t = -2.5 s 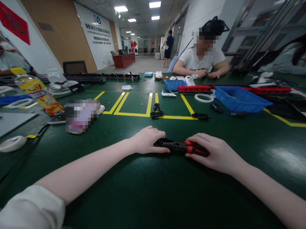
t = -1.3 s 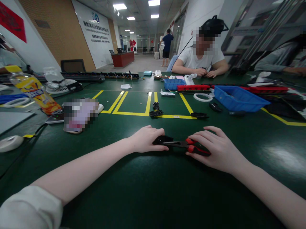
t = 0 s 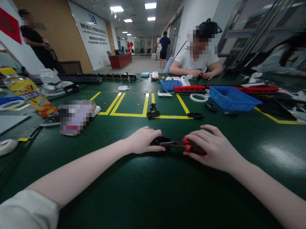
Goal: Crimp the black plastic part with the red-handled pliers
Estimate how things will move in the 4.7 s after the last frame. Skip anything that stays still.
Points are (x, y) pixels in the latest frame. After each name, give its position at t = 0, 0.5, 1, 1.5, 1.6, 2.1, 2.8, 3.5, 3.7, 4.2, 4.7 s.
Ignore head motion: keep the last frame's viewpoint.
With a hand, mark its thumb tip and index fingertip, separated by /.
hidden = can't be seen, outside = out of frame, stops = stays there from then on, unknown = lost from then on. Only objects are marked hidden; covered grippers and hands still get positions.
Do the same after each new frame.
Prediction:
red-handled pliers: (184, 145) (186, 145) (184, 145) (186, 145) (186, 145) (184, 145) (185, 142) (187, 137) (185, 138) (177, 129) (177, 132)
left hand: (166, 150)/(159, 141) (166, 150)/(159, 141) (165, 149)/(158, 141) (166, 150)/(159, 141) (166, 150)/(159, 141) (165, 150)/(159, 141) (166, 149)/(159, 140) (166, 146)/(157, 140) (166, 145)/(158, 140) (166, 146)/(163, 137) (165, 143)/(161, 137)
right hand: (187, 151)/(185, 139) (189, 150)/(187, 138) (186, 153)/(185, 140) (189, 152)/(186, 137) (189, 152)/(187, 139) (186, 151)/(185, 140) (191, 145)/(186, 136) (192, 140)/(184, 132) (192, 137)/(183, 133) (183, 131)/(176, 128) (180, 132)/(178, 131)

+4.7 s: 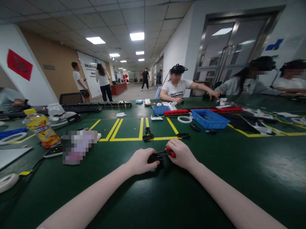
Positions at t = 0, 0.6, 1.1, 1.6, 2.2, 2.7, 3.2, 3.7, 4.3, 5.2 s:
left hand: (158, 163)/(155, 158) (163, 159)/(157, 155) (164, 160)/(159, 154) (164, 160)/(159, 154) (164, 160)/(160, 154) (165, 161)/(160, 154) (164, 161)/(159, 154) stops

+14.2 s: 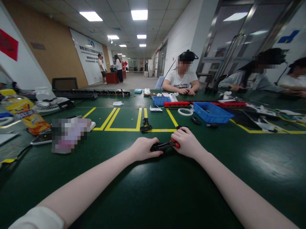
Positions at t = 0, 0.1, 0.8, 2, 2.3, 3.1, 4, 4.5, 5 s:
right hand: (174, 143)/(174, 142) (174, 143)/(173, 142) (174, 144)/(174, 144) (174, 145)/(174, 145) (168, 149)/(173, 145) (169, 139)/(172, 145) stops

